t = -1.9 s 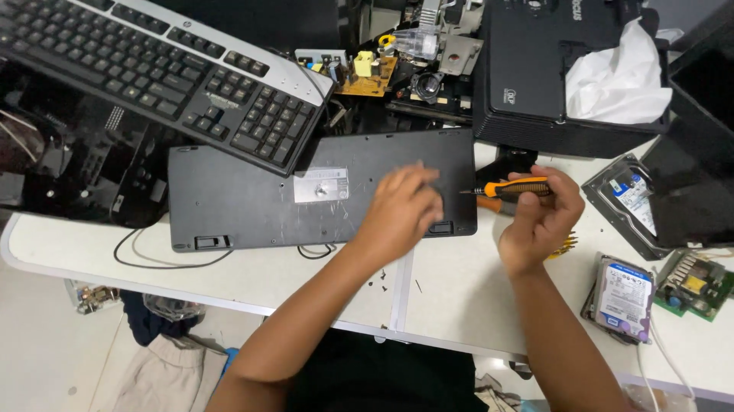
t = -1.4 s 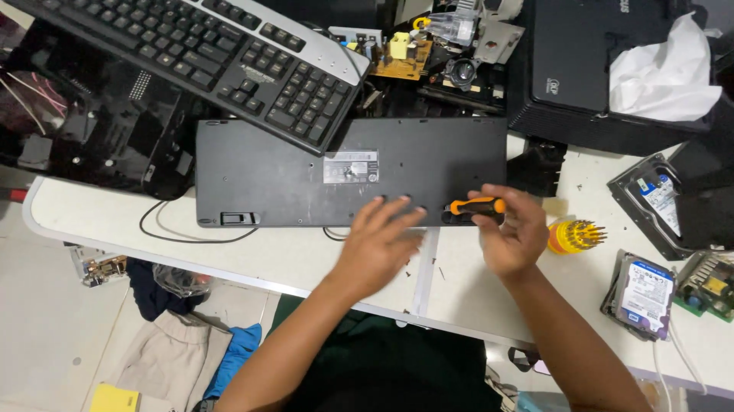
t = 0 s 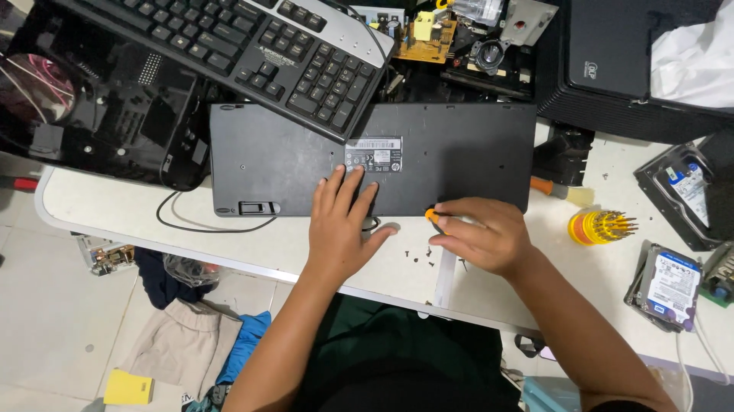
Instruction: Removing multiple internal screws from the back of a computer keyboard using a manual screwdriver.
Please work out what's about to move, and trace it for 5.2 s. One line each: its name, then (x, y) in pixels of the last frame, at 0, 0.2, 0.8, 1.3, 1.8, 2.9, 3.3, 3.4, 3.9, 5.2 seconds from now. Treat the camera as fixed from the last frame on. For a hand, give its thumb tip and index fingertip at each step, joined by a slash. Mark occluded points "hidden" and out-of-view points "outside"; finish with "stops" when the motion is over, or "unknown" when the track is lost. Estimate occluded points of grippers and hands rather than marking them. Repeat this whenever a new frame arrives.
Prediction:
left hand: (394, 228)/(375, 187) (389, 227)/(375, 188) (389, 224)/(374, 187) (390, 223)/(374, 187) (404, 236)/(390, 186) (423, 221)/(436, 180) (423, 221)/(434, 193) (423, 222)/(429, 200) (426, 218)/(425, 207) (427, 216)/(424, 210)
right hand: (434, 232)/(436, 221) (437, 223)/(436, 215) (443, 228)/(441, 215) (453, 225)/(461, 213) (459, 223)/(463, 213) (458, 223)/(464, 214) (448, 235)/(459, 223) (453, 229)/(462, 220) (450, 229)/(464, 214) (459, 225)/(466, 216)

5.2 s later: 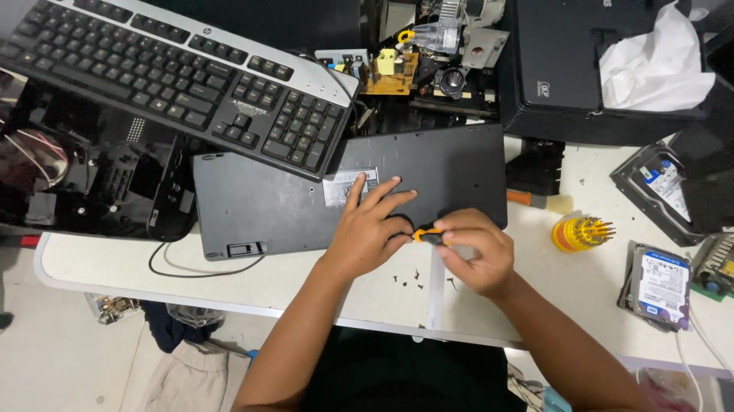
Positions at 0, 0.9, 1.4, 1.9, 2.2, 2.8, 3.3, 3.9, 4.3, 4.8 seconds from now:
orange and black screwdriver: (431, 236) (435, 237) (437, 235) (445, 226) (447, 214) stops
right hand: (438, 248)/(444, 238) (440, 249)/(446, 237) (437, 244)/(444, 232) (452, 226)/(461, 212) (457, 213)/(470, 194) (458, 209)/(471, 192) (461, 205)/(472, 191) stops

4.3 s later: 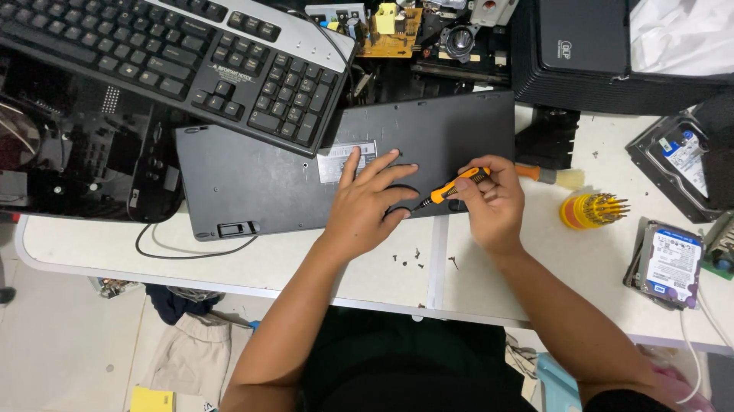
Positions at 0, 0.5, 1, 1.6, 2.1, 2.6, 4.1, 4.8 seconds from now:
orange and black screwdriver: (453, 187) (455, 186) (451, 186) (457, 181) (454, 186) (455, 184) (427, 227) (439, 228)
right hand: (463, 179)/(475, 165) (468, 178)/(480, 163) (464, 178)/(473, 162) (471, 170)/(482, 156) (463, 176)/(477, 161) (464, 172)/(476, 160) (431, 250)/(428, 238) (434, 243)/(434, 219)

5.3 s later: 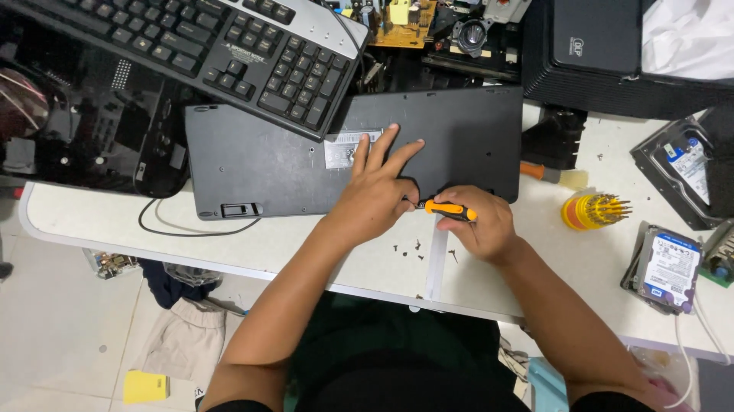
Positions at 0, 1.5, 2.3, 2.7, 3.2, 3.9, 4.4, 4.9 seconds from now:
black keyboard with label on its back: (354, 154) (354, 154) (354, 155) (353, 155) (355, 156) (357, 167) (362, 206) (412, 165)
orange and black screwdriver: (445, 208) (438, 219) (436, 206) (450, 204) (471, 181) (522, 154) (524, 165) (583, 151)
left hand: (410, 208)/(411, 204) (408, 210)/(407, 203) (411, 208)/(404, 204) (419, 218)/(409, 213) (409, 233)/(404, 225) (220, 175)/(178, 157) (217, 234)/(184, 208) (249, 174)/(214, 152)
right hand: (436, 220)/(447, 195) (428, 233)/(430, 204) (435, 217)/(445, 199) (459, 209)/(469, 183) (485, 177)/(503, 143) (542, 133)/(539, 115) (535, 143)/(531, 124) (604, 129)/(606, 104)

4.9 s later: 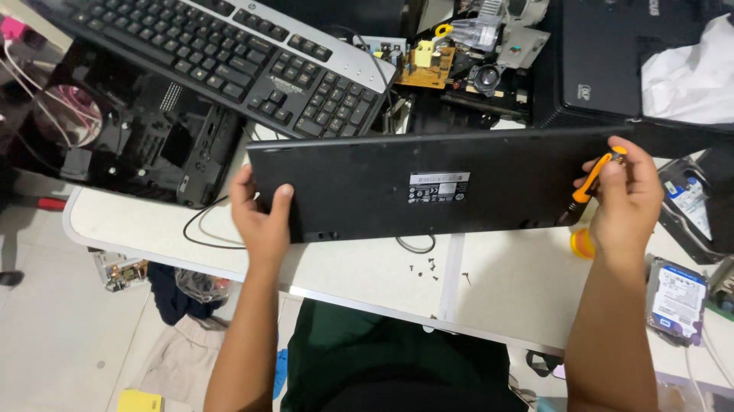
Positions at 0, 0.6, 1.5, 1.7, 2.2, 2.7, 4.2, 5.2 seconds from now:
black keyboard with label on its back: (434, 187) (440, 182) stops
orange and black screwdriver: (592, 181) (538, 180) (441, 159) (434, 167) (413, 171) (406, 180) (404, 175) (416, 162)
left hand: (283, 189)/(253, 168) (305, 176)/(262, 146) (306, 178)/(262, 152) (307, 181)/(262, 154) (307, 183)/(263, 158) (307, 183)/(265, 160) (309, 186)/(271, 168) (308, 186)/(271, 168)
right hand: (610, 161)/(611, 140) (550, 186)/(575, 171) (419, 160)/(452, 156) (412, 166)/(438, 166) (399, 182)/(413, 175) (391, 183)/(402, 171) (388, 184)/(396, 171) (424, 177)/(417, 191)

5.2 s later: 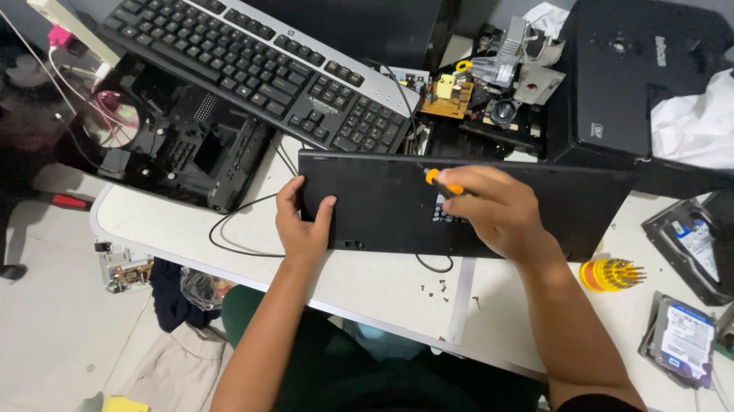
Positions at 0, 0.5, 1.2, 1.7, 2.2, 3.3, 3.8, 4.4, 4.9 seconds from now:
orange and black screwdriver: (443, 181) (436, 195) (446, 189) (436, 197) (425, 201) (424, 200) (426, 196) (429, 195) (429, 201)
right hand: (449, 194)/(442, 207) (429, 213)/(438, 203) (439, 222)/(439, 212) (425, 222)/(437, 204) (408, 238)/(411, 232) (408, 236)/(404, 230) (432, 231)/(420, 224) (425, 230)/(421, 221) (439, 241)/(417, 243)

